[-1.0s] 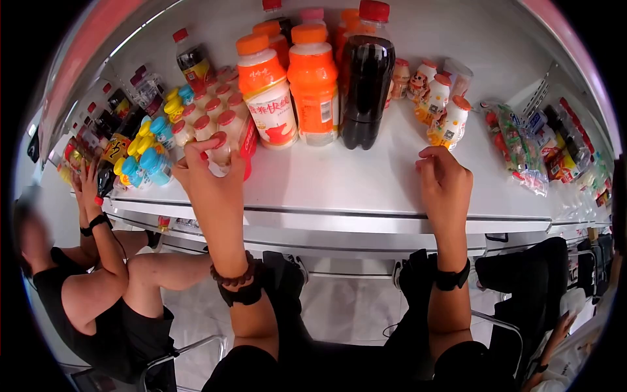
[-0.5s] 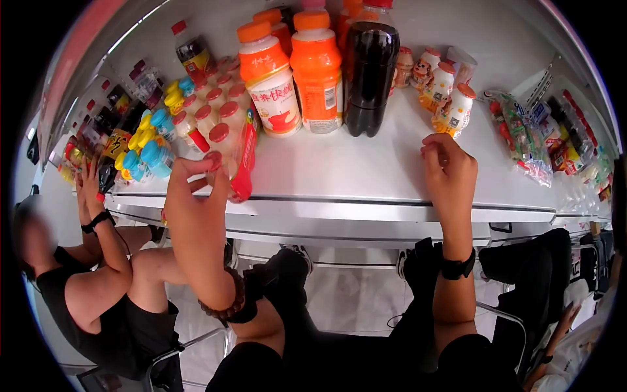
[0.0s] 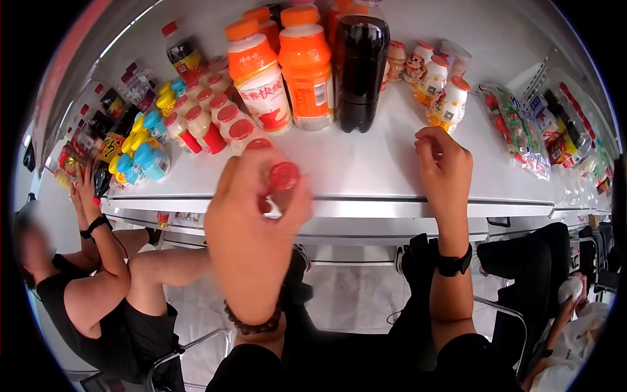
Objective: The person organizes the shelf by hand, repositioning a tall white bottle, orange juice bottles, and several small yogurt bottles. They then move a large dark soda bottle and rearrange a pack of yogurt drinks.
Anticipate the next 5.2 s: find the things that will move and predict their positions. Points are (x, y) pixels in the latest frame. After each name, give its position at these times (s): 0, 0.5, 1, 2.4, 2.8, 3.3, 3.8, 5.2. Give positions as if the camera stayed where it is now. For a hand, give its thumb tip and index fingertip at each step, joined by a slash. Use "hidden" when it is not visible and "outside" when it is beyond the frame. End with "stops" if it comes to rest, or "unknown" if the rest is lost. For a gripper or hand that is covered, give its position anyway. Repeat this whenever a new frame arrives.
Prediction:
five-pack of red-capped yogurt drinks: (251, 149) (282, 149) (318, 152) (418, 117) (420, 114) (418, 110) (419, 112) (424, 117)
five-pack of red-capped yogurt drinks: (207, 114) (207, 114) (207, 114) (207, 114) (207, 114) (207, 114) (207, 114) (222, 134)
left hand: (303, 183)/(281, 165) (214, 150)/(195, 120) (259, 165)/(234, 132) (401, 190)/(405, 161) (371, 176)/(379, 167) (364, 172)/(371, 167) (357, 175)/(366, 168) (218, 139)/(186, 128)
right hand: (425, 143)/(423, 138) (423, 144)/(421, 140) (434, 141)/(429, 133) (416, 164)/(426, 127) (421, 153)/(432, 122) (417, 147)/(428, 118) (419, 151)/(429, 120) (474, 156)/(479, 141)

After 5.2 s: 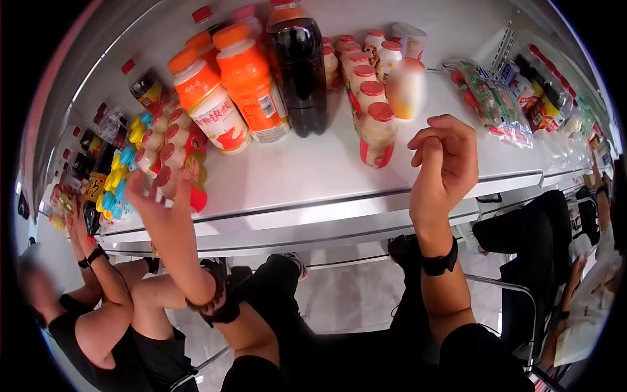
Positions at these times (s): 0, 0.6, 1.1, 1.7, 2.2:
five-pack of red-capped yogurt drinks: (185, 162) (205, 239) (347, 192) (382, 159) (375, 126)
left hand: (175, 169)/(149, 164) (172, 282)/(137, 246) (324, 279)/(288, 223) (368, 234)/(362, 182) (368, 192)/(365, 139)
right hand: (432, 137)/(433, 120) (447, 135)/(443, 127) (448, 136)/(445, 131) (417, 124)/(414, 101) (391, 138)/(396, 110)

